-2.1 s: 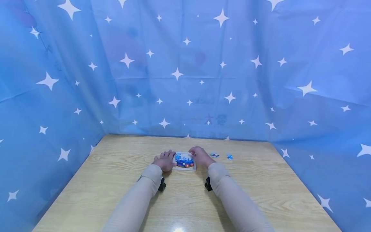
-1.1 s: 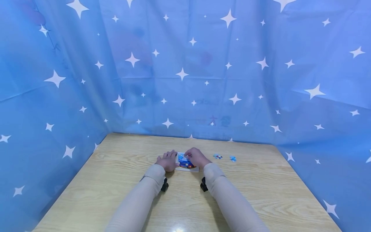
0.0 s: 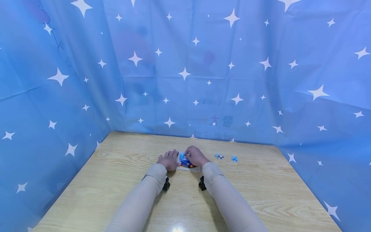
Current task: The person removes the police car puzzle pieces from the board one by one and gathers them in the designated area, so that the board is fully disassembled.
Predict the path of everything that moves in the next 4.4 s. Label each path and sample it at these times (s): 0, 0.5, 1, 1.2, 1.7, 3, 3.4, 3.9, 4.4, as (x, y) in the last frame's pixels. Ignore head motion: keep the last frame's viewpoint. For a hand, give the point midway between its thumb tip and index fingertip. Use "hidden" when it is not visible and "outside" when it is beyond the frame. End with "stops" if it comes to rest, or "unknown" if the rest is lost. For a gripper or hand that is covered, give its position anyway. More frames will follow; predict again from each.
light blue sky puzzle piece: (182, 155) (182, 155) (182, 156) (182, 156) (182, 155) (192, 155) (194, 155) (198, 155) (204, 153)
right hand: (190, 157) (189, 155) (188, 155) (188, 155) (188, 155) (198, 155) (200, 155) (204, 156) (211, 154)

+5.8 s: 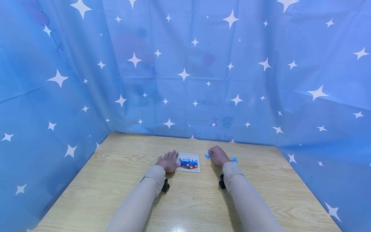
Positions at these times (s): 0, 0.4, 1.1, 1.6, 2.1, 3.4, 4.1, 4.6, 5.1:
right hand: (214, 156) (216, 148) (201, 159) (201, 162) stops

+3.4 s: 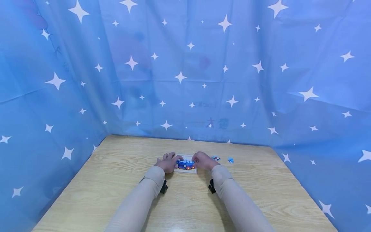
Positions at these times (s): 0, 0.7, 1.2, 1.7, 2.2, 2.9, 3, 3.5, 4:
blue car hood puzzle piece: (191, 163) (191, 163) (191, 162) (192, 162) (192, 162) (195, 161) (196, 161) (202, 161) (208, 161)
right hand: (197, 164) (197, 163) (197, 164) (197, 163) (197, 163) (201, 162) (202, 162) (208, 162) (214, 162)

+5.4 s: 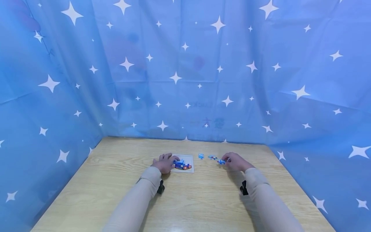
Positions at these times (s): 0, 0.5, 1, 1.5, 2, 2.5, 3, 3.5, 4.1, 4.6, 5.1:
blue car hood puzzle piece: (221, 162) (227, 165) (228, 166) stops
right hand: (229, 163) (233, 166) (235, 167) (236, 167) (236, 167) (236, 163) (219, 160) (198, 161) (188, 161) stops

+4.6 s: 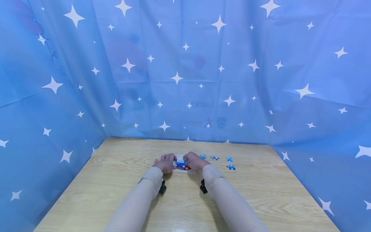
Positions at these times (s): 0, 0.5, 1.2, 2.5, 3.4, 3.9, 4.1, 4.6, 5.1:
blue car window puzzle piece: (183, 163) (183, 163) (183, 162) (190, 161) (198, 162) (202, 162) (205, 162) (211, 164) (215, 164)
right hand: (189, 161) (188, 162) (188, 162) (194, 161) (203, 162) (208, 162) (210, 163) (216, 164) (220, 165)

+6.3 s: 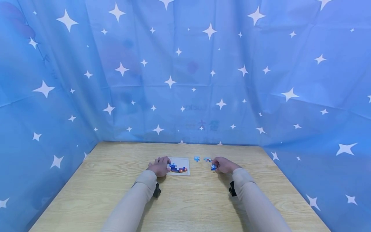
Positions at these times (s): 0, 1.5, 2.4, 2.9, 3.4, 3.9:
right hand: (219, 168) (209, 164) (180, 165) stops

